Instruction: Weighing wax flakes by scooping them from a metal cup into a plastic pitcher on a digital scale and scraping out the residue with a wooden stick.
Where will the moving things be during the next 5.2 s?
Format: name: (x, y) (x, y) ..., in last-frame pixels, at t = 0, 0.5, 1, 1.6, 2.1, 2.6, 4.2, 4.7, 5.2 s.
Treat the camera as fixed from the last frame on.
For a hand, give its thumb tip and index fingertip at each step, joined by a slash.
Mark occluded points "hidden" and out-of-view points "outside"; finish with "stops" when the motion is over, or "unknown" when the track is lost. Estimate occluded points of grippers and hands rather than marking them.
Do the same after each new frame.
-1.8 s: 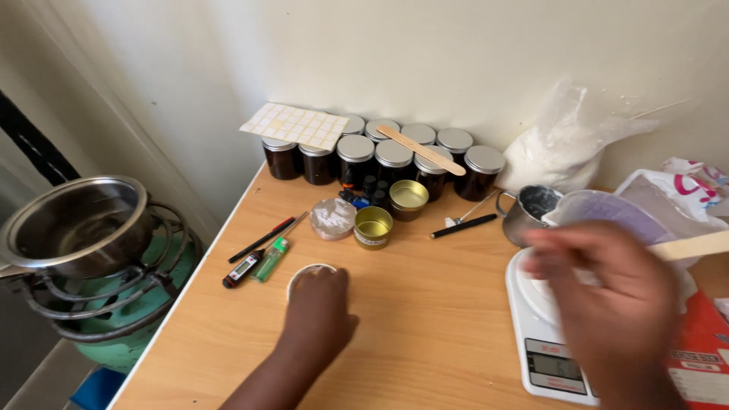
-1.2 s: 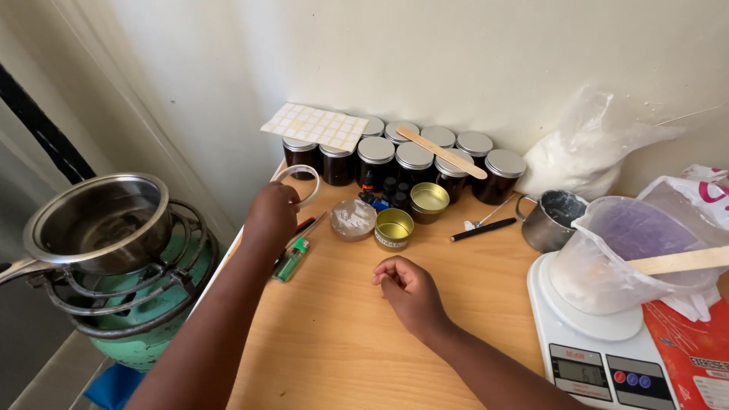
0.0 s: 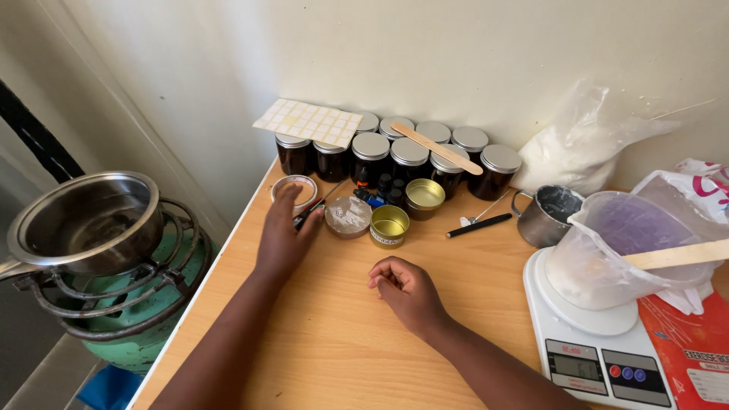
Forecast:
black pen with red end: (303, 214) (276, 225) stops
digital probe thermometer: (308, 216) (281, 229) stops
steel saucepan: (87, 222) (87, 222) (95, 226) (85, 221) (75, 230) (147, 212) (424, 312) (414, 330) (414, 330)
clear plastic pitcher of wax flakes: (620, 251) (620, 251) (620, 251) (620, 251) (620, 251) (620, 251) (620, 251) (558, 231) (488, 209)
wooden stirring stick: (674, 255) (674, 255) (674, 255) (674, 255) (674, 255) (674, 255) (674, 255) (616, 220) (578, 198)
left hand: (320, 210)/(301, 186) (73, 243)/(63, 236) outside outside outside outside (297, 250)/(301, 272) (264, 261)/(277, 260) (263, 259)/(248, 245)
right hand: (379, 282)/(371, 276) (320, 268)/(316, 268) (173, 233)/(164, 232) (154, 222)/(172, 198) (167, 233)/(168, 205) (273, 192)/(272, 165) unknown

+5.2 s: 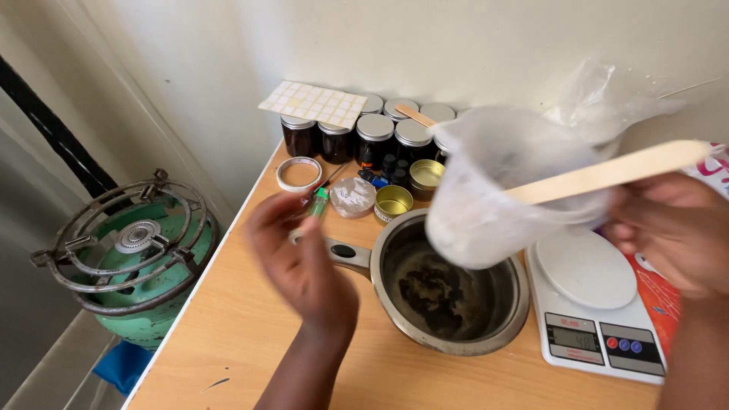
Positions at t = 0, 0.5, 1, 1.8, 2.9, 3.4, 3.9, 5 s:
clear plastic pitcher of wax flakes: (510, 188) (458, 253) (473, 259) (491, 268) (477, 276) (483, 277) (462, 255) (461, 277)
wooden stirring stick: (604, 174) (496, 244) (500, 238) (471, 235) (448, 259) (460, 264) (503, 245) (507, 248)
left hand: (306, 224)/(293, 210) (394, 224)/(392, 219) (415, 239)/(413, 260) (417, 257)/(418, 218) (409, 237)/(401, 278) (430, 246)/(423, 265) (420, 239)/(418, 237) (420, 240)/(427, 234)
right hand: (619, 203)/(608, 195) (531, 246)/(527, 244) (526, 231)/(512, 197) (540, 235)/(523, 218) (491, 267)/(477, 228) (452, 274)/(444, 242) (513, 235)/(489, 227) (517, 249)/(494, 239)

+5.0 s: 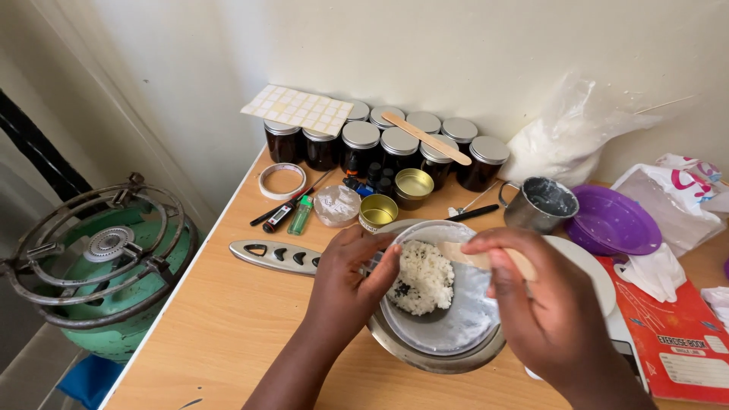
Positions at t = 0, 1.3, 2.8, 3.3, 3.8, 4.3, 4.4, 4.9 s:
wooden stirring stick: (484, 259) (467, 252) (451, 261) (449, 253) (445, 253) (435, 259) (432, 264) (431, 288)
left hand: (397, 248)/(405, 242) (433, 225)/(431, 235) (433, 234)/(439, 240) (434, 234)/(433, 244) (432, 234)/(424, 246) (435, 238)/(416, 248) (434, 237)/(407, 245) (432, 235)/(407, 244)
right hand: (494, 259)/(471, 249) (487, 239)/(457, 248) (464, 249)/(449, 250) (441, 254)/(457, 255) (443, 248)/(460, 263) (435, 254)/(452, 271) (433, 266)/(451, 279) (427, 310)/(435, 323)

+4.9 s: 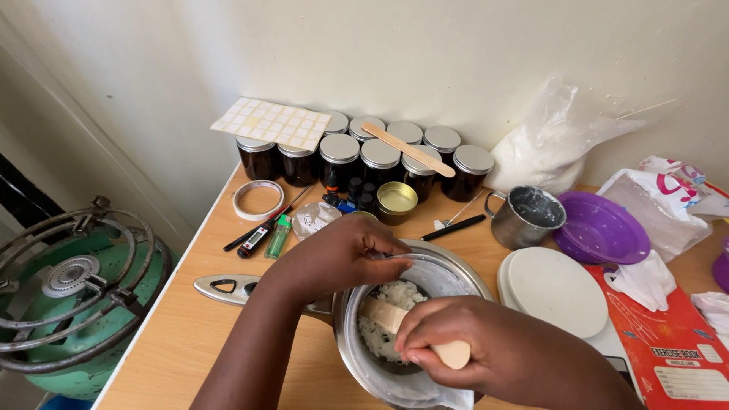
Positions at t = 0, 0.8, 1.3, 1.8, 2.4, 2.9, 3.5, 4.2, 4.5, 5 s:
wooden stirring stick: (412, 330) (439, 318) (432, 317) (418, 317) (413, 343) (429, 325) (426, 346) (403, 334) (420, 354) (415, 321)
left hand: (413, 266)/(386, 277) (415, 271)/(397, 278) (411, 267)/(382, 279) (409, 267)/(366, 270) (413, 271)/(372, 275) (414, 273)/(374, 278) (415, 272)/(372, 276) (409, 269)/(366, 272) (411, 269)/(368, 275) (414, 271)/(379, 282)
right hand: (408, 357)/(417, 371) (420, 328)/(412, 310) (413, 321)/(404, 315) (415, 334)/(400, 334) (413, 383)/(418, 384) (416, 343)/(401, 322) (423, 376)/(404, 372) (400, 360)/(410, 351) (426, 378)/(414, 352) (414, 333)/(406, 327)

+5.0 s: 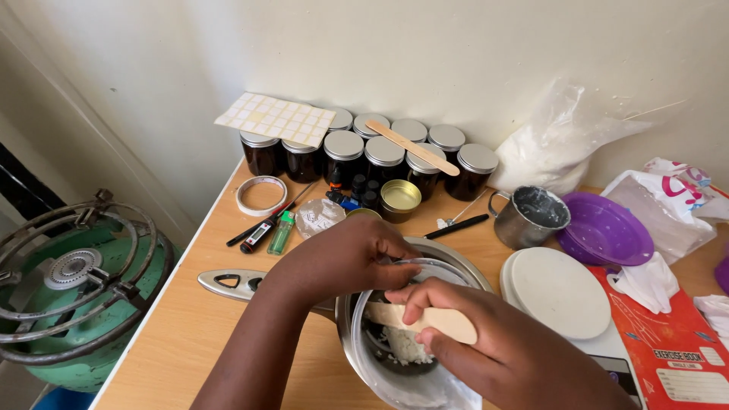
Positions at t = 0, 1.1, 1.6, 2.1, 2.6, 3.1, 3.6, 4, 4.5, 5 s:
clear plastic pitcher of wax flakes: (419, 331) (417, 327) (421, 317) (421, 320) (424, 315) (424, 318) (421, 320) stops
wooden stirring stick: (421, 320) (431, 347) (457, 321) (431, 316) (455, 293) (475, 261) (438, 295) (456, 294) (427, 289) (454, 358)
left hand: (421, 269)/(385, 280) (414, 266)/(368, 267) (410, 257)/(390, 272) (410, 257)/(380, 270) (408, 252)/(386, 270) (408, 256)/(383, 271) (409, 258)/(390, 273) (408, 258)/(389, 272) (407, 260)/(373, 271) (406, 258)/(383, 273)
right hand: (421, 331)/(413, 325) (421, 354)/(405, 352) (458, 320)/(430, 310) (464, 323)/(416, 321) (463, 291)/(439, 292) (480, 261)/(487, 252) (419, 283)/(415, 287) (451, 279)/(443, 275) (413, 283)/(406, 290) (698, 185)/(552, 186)

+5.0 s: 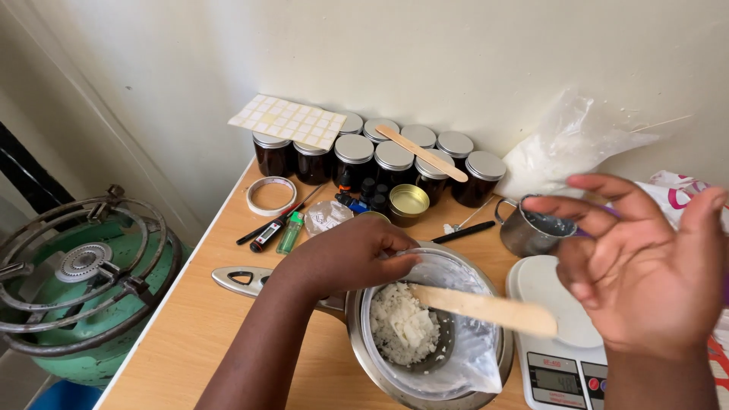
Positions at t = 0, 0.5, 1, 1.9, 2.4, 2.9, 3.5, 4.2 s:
white paper towel: (653, 293) (653, 293) (653, 293) (595, 164) (533, 140) (517, 151) (501, 249) (433, 196)
left hand: (418, 259)/(395, 274) (418, 259)/(390, 273) (417, 259)/(381, 271) (424, 262)/(403, 270) (409, 187)/(373, 221) (477, 226)/(483, 210) (481, 269)/(473, 292) (474, 248)/(466, 201)
right hand: (708, 195)/(564, 193) (632, 189)/(564, 176) outside (637, 177)/(681, 155) (566, 183)/(594, 173) (597, 253)/(506, 164) (692, 199)/(534, 149) (509, 253)/(507, 216)

